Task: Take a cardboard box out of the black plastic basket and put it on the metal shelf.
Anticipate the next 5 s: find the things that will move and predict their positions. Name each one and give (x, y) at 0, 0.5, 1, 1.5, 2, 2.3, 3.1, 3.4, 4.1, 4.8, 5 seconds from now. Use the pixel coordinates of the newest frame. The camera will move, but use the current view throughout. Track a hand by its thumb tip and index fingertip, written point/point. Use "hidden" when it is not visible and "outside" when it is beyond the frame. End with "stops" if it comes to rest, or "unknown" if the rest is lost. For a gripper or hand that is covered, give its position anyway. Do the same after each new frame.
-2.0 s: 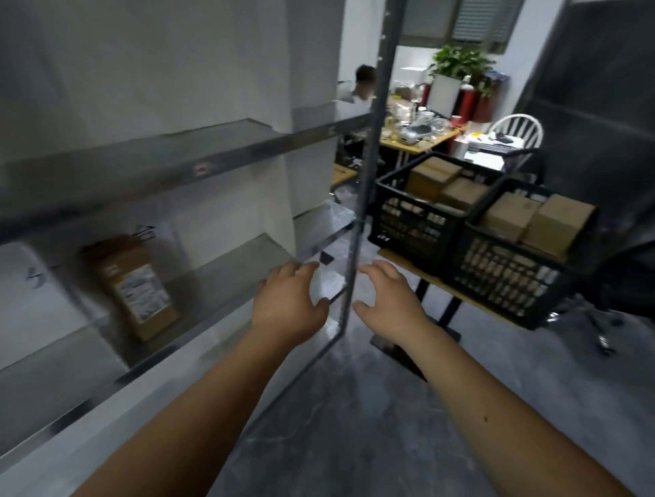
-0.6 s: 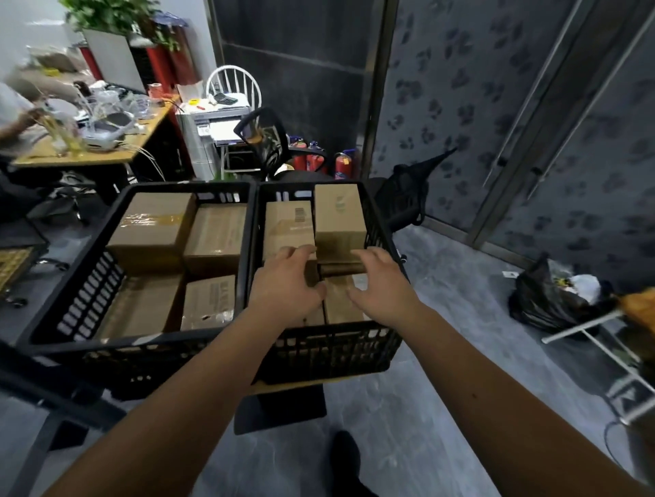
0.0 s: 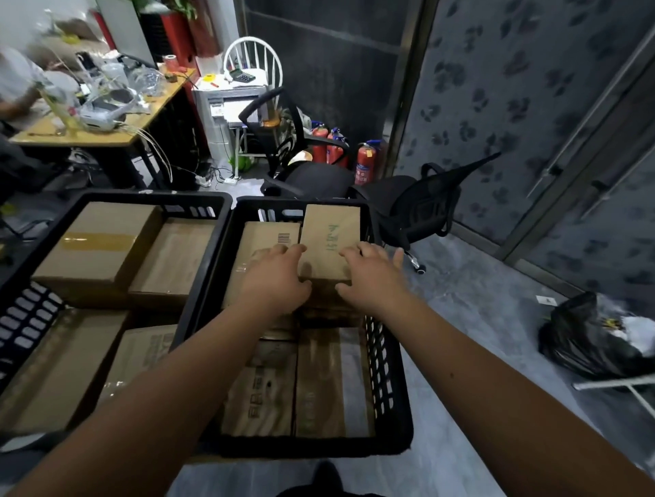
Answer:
cardboard box with green print and black handwriting: (331, 246) (332, 245) (339, 235) (343, 224) (347, 221) (348, 209) (326, 210) (295, 207) (101, 265) outside hidden
left hand: (309, 282)/(303, 245) (316, 283)/(313, 245) (321, 227)/(304, 198) (318, 240)/(305, 206) (331, 223)/(311, 172) (310, 214)/(297, 175) (291, 232)/(270, 204) (252, 239)/(221, 197) (2, 344)/outside unknown
right hand: (339, 284)/(342, 250) (344, 284)/(349, 251) (359, 210)/(378, 187) (363, 212)/(365, 208) (359, 214)/(377, 185) (364, 224)/(380, 200) (344, 238)/(364, 176) (312, 255)/(323, 184) (139, 329)/(88, 247) outside unknown

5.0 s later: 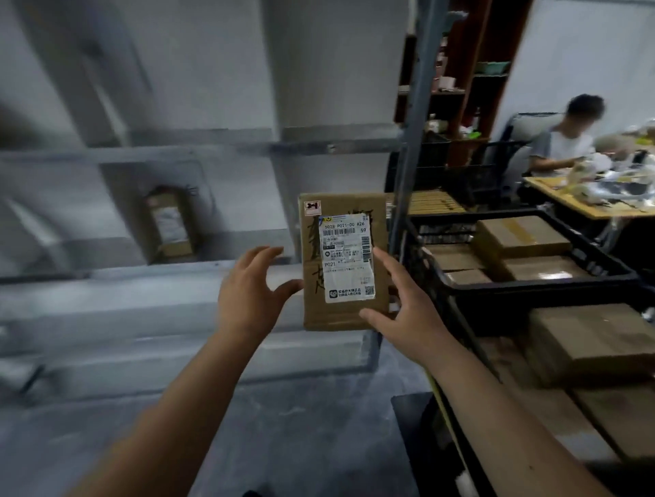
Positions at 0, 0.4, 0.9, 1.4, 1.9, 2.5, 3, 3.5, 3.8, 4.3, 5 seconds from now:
cardboard box with green print and black handwriting: (345, 261) (162, 287) outside outside outside outside outside outside stops
left hand: (302, 280)/(280, 248) (87, 325)/(58, 295) outside outside outside outside outside outside outside outside outside
right hand: (362, 313)/(372, 247) (163, 342)/(155, 271) outside outside outside outside outside outside outside outside outside

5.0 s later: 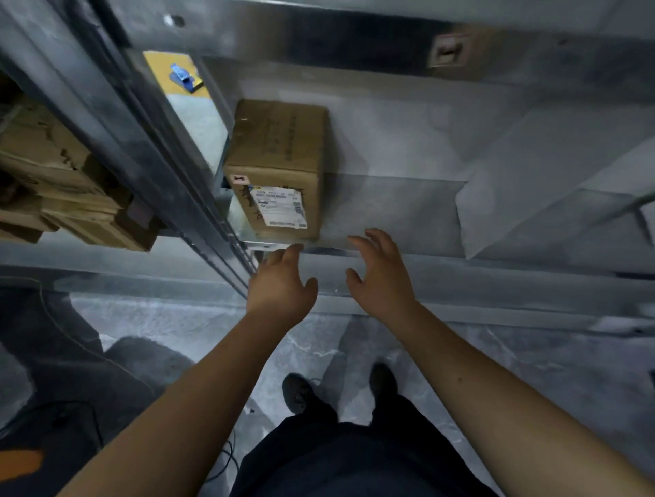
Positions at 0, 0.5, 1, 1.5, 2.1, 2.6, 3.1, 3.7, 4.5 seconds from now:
left hand: (316, 277)/(298, 245) (549, 327)/(541, 285) outside outside outside outside outside outside outside
right hand: (349, 272)/(351, 238) (573, 329)/(585, 295) outside outside outside outside outside outside outside

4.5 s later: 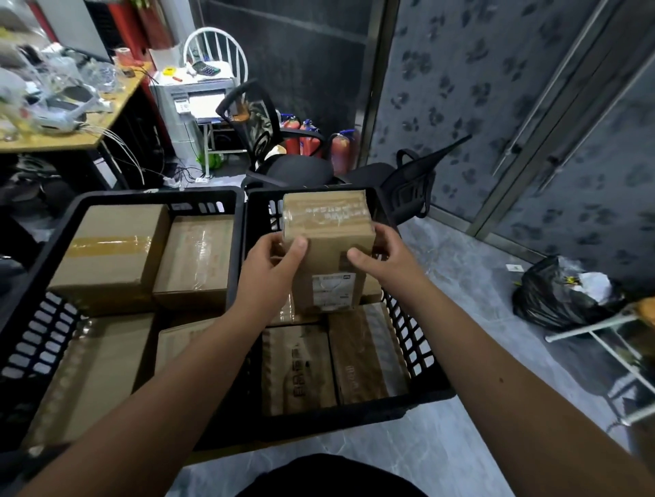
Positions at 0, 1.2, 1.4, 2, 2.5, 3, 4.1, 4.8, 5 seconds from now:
long cardboard box with barcode, marked 1-4: (327, 249) (298, 237) (285, 228) (299, 232) (309, 222) (298, 203) (272, 198) (281, 185) (282, 215)
left hand: (302, 238)/(295, 238) (284, 229)/(217, 192) (265, 233)/(212, 207) (218, 241)/(229, 236) (270, 295)/(249, 239) (299, 288)/(254, 207) (241, 249)/(221, 176) (253, 254)/(189, 192) (253, 296)/(168, 245)
right hand: (345, 248)/(366, 223) (337, 276)/(349, 214) (331, 258)/(360, 220) (337, 234)/(349, 215) (348, 209)/(366, 186) (311, 226)/(345, 165) (305, 257)/(304, 181) (314, 256)/(310, 169) (318, 278)/(297, 190)

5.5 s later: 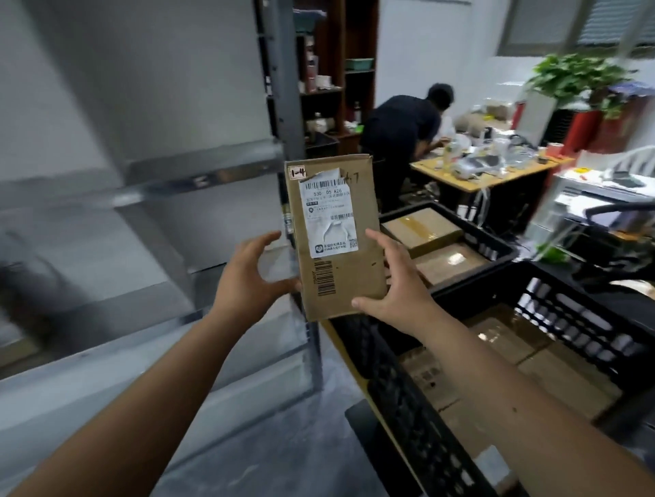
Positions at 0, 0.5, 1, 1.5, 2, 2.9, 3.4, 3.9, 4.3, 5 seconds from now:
long cardboard box with barcode, marked 1-4: (336, 237) (113, 203) (96, 108) (138, 100) (133, 100) (123, 106) (123, 106) hidden hidden hidden
cardboard box with white stripe, marked 5082: (481, 441) (481, 441) (481, 441) (481, 441) (481, 441) (481, 441) (481, 441) (481, 441) (485, 425) (477, 414)
left hand: (304, 283)/(280, 229) (125, 256)/(84, 196) (109, 173)/(58, 119) (125, 155)/(61, 101) (132, 152)/(72, 109) (188, 260)/(181, 227) (364, 323)/(371, 293) (464, 357)/(479, 335) (465, 406)/(472, 394) (478, 413)/(477, 410)
right hand: (352, 301)/(366, 231) (190, 271)/(195, 196) (168, 187)/(164, 108) (178, 167)/(173, 102) (173, 166)/(163, 104) (221, 260)/(225, 233) (404, 344)/(418, 323) (489, 396)/(513, 381) (475, 429)/(504, 429) (490, 419)/(539, 425)

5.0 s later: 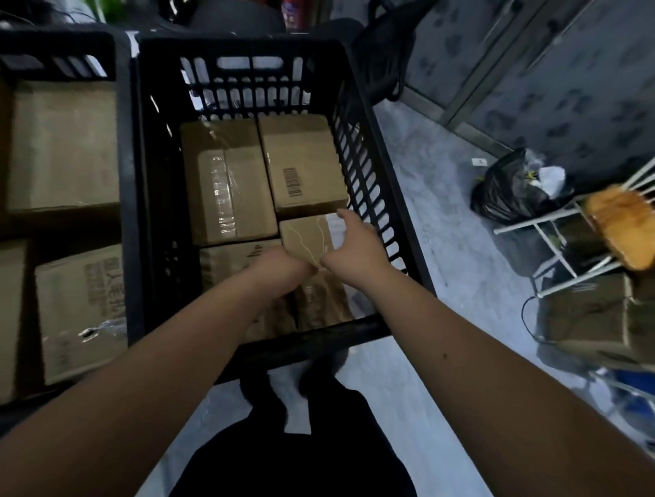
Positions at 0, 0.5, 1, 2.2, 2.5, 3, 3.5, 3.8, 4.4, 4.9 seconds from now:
cardboard box with white stripe, marked 5082: (322, 272) (341, 257) (340, 204) (288, 94) (290, 80) outside hidden hidden hidden hidden
left hand: (315, 265)/(312, 263) (309, 226)/(296, 235) (249, 165)/(251, 174) (150, 83)/(192, 90) (191, 135)/(178, 80) (113, 53)/outside outside unknown
right hand: (323, 256)/(338, 212) (330, 224)/(344, 182) (330, 144)/(370, 104) (354, 144)/(323, 92) (322, 119)/(334, 70) (280, 75)/outside (207, 47)/outside (191, 119)/outside unknown

